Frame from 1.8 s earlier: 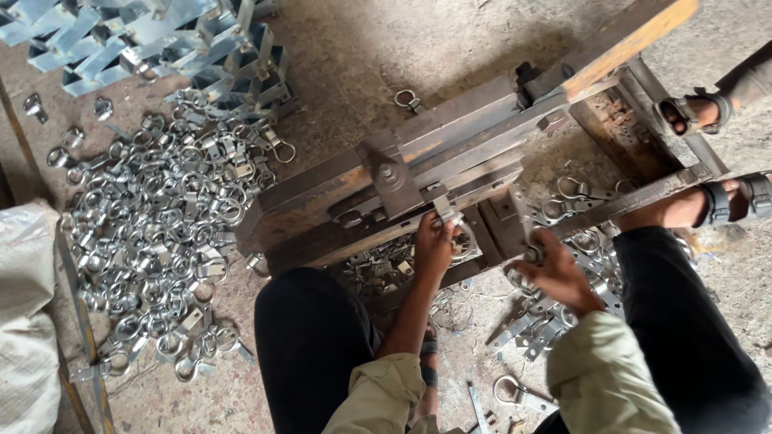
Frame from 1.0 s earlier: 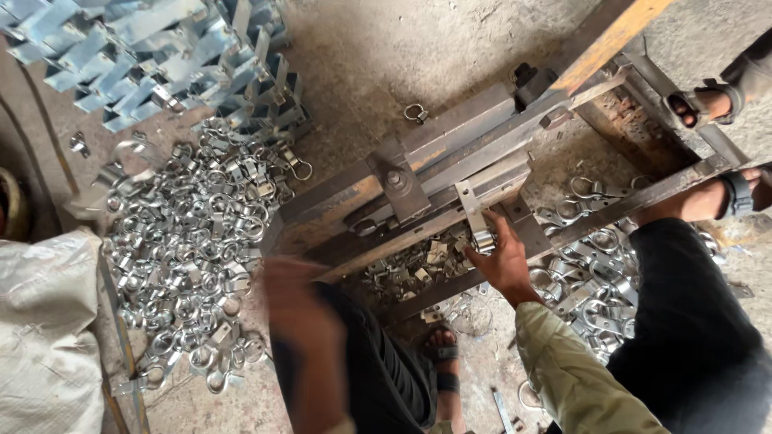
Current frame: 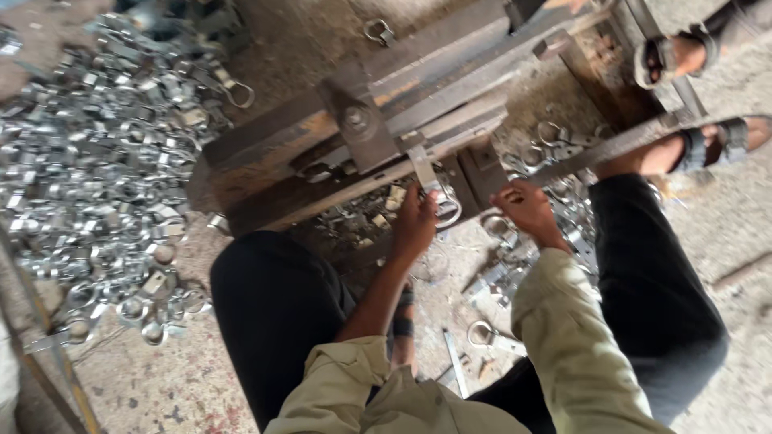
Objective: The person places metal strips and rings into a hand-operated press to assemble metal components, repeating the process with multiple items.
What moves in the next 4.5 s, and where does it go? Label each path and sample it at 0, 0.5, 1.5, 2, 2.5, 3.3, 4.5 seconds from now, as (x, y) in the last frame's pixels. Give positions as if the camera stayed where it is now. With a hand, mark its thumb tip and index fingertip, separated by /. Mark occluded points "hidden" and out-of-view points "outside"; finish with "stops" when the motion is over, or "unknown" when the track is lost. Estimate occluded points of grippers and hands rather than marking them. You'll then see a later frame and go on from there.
metal strip with ring: (434, 187) (428, 177) (430, 176) (428, 178) (423, 176) outside hidden
metal strip with ring: hidden hidden (473, 276) (559, 239) (563, 193) (450, 165) (436, 189)
left hand: (436, 191)/(433, 184) (435, 189)/(429, 185) (426, 175)/(427, 167) (420, 172)/(422, 167) (416, 167)/(419, 169) (258, 237)/(254, 222) (439, 188)/(438, 189)
right hand: (492, 208)/(496, 200) (478, 257)/(500, 240) (479, 286)/(493, 278) (548, 239)/(543, 232) (556, 198)/(544, 176) (441, 197)/(464, 161) (537, 208)/(545, 199)

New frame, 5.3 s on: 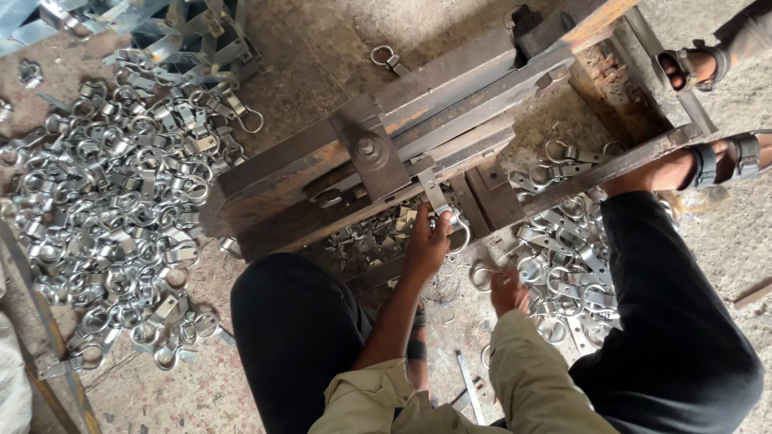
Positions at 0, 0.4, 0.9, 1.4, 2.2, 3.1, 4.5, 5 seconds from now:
metal strip with ring: (490, 270) (483, 271) (468, 280) (524, 278) (498, 197) (451, 200) (438, 204) (434, 209)
left hand: (449, 215)/(444, 213) (456, 214)/(457, 209) (444, 196)/(452, 197) (435, 194)/(445, 194) (435, 215)/(431, 209) (403, 253)/(404, 246) (446, 215)/(445, 213) (443, 214)/(439, 208)
right hand: (487, 270)/(500, 254) (469, 282)/(487, 269) (451, 294)/(465, 282) (506, 270)/(517, 254) (494, 219)/(502, 209) (436, 235)/(461, 192) (456, 242)/(464, 211) (492, 298)/(503, 300)

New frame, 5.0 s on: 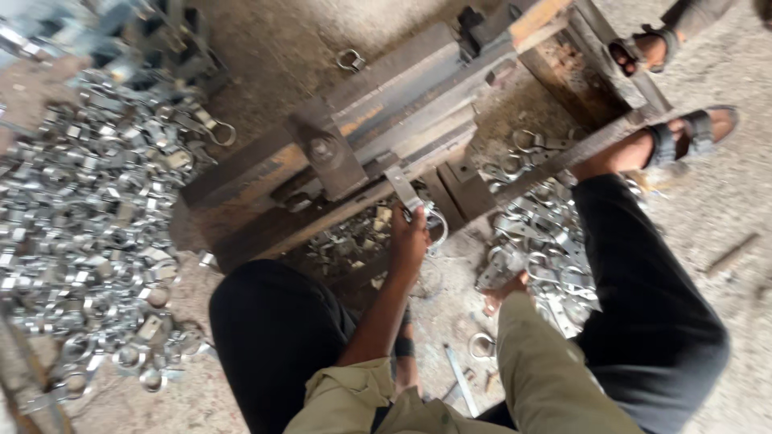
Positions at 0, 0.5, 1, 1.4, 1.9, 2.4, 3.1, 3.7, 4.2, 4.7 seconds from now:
metal strip with ring: (413, 203) (428, 194) (428, 187) (412, 196) (417, 196) (422, 194) outside hidden hidden hidden
metal strip with ring: hidden (486, 282) (496, 285) (481, 268) (504, 243) (497, 202) (438, 194) (425, 198) stops
left hand: (421, 207)/(418, 202) (436, 208)/(436, 206) (430, 192)/(431, 185) (408, 190)/(412, 188) (409, 186)/(414, 186) (429, 203)/(424, 200) (140, 292)/(149, 274) (412, 231)/(399, 219) (429, 216)/(423, 208) (425, 208)/(420, 201)
right hand: (482, 287)/(494, 288) (493, 284)/(496, 285) (483, 274)/(476, 261) (478, 253)/(473, 245) (508, 227)/(496, 216) (468, 228)/(482, 190) (426, 228)/(446, 193) (416, 229)/(428, 187) (452, 228)/(449, 193) (483, 262)/(504, 234)

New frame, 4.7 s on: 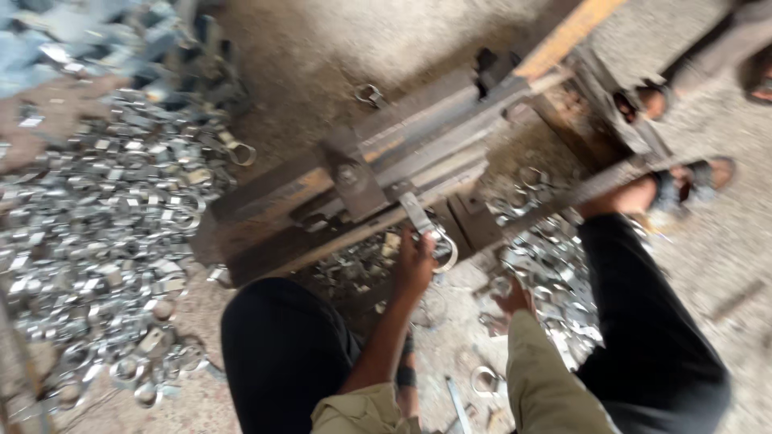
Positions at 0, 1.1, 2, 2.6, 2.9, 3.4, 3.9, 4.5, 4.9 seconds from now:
metal strip with ring: (426, 227) (426, 226) (421, 218) (416, 216) (417, 217) (427, 242) outside hidden hidden
metal strip with ring: hidden (587, 254) (501, 273) (489, 263) (493, 241) (476, 206) (443, 213) (424, 225) (418, 231)
left hand: (430, 233)/(426, 227) (430, 236)/(422, 226) (419, 214)/(422, 212) (409, 213)/(409, 204) (411, 211)/(412, 205) (434, 256)/(426, 250) (57, 324)/(5, 326) (425, 243)/(418, 233) (425, 242)/(421, 232)
right hand: (483, 290)/(504, 264) (651, 252)/(634, 222) (498, 258)/(479, 253) (481, 259)/(469, 246) (479, 257)/(474, 245) (461, 238)/(475, 206) (433, 243)/(452, 209) (419, 250)/(429, 212) (441, 269)/(445, 225)

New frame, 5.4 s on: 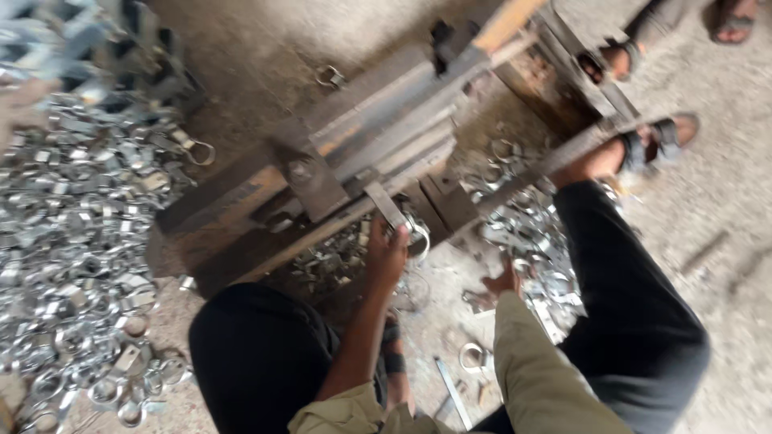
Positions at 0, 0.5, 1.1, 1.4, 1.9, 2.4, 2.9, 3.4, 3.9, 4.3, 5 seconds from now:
metal strip with ring: (398, 217) (411, 206) (417, 209) (408, 213) (393, 218) (397, 217) (395, 239) outside hidden hidden hidden
metal strip with ring: hidden (577, 206) (544, 238) (482, 253) (491, 246) (496, 245) (431, 203) (420, 218) (405, 218) (399, 218) (408, 225)
left hand: (402, 228)/(395, 215) (417, 230)/(412, 218) (424, 224)/(423, 215) (408, 216)/(409, 206) (386, 210)/(390, 206) (389, 210)/(393, 206) (406, 253)/(399, 246) (78, 336)/(52, 319) (407, 251)/(396, 236) (411, 239)/(400, 221) (409, 225)/(408, 222)
right hand: (484, 271)/(508, 249) (626, 219)/(608, 201) (521, 272)/(512, 245) (490, 284)/(475, 253) (492, 264)/(488, 233) (506, 250)/(490, 240) (426, 238)/(435, 200) (407, 253)/(427, 212) (405, 249)/(411, 206) (401, 249)/(402, 209) (498, 279)/(511, 276)

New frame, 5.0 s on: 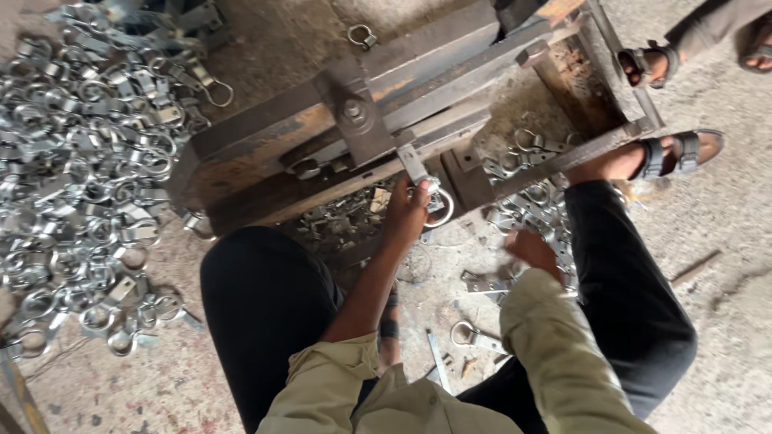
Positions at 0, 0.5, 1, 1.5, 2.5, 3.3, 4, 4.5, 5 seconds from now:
metal strip with ring: (425, 183) (424, 180) (422, 177) (432, 185) (423, 177) (428, 177) (423, 171) (395, 225) (4, 161)
metal strip with ring: hidden hidden hidden (659, 294) (430, 299) (439, 277) (494, 177) (443, 161) (432, 168)
left hand: (426, 183)/(424, 181) (431, 179)/(428, 179) (433, 183)/(424, 184) (438, 188)/(436, 182) (419, 166)/(422, 157) (415, 162)/(421, 164) (416, 161)/(418, 160) (383, 244)/(384, 229) (387, 212)/(393, 210)
right hand: (498, 250)/(509, 250) (469, 288)/(481, 293) (454, 271)/(453, 274) (558, 267)/(548, 269) (459, 309)/(458, 293) (423, 286)/(428, 277) (485, 218)/(498, 177) (436, 203)/(455, 158) (425, 209)/(441, 163)

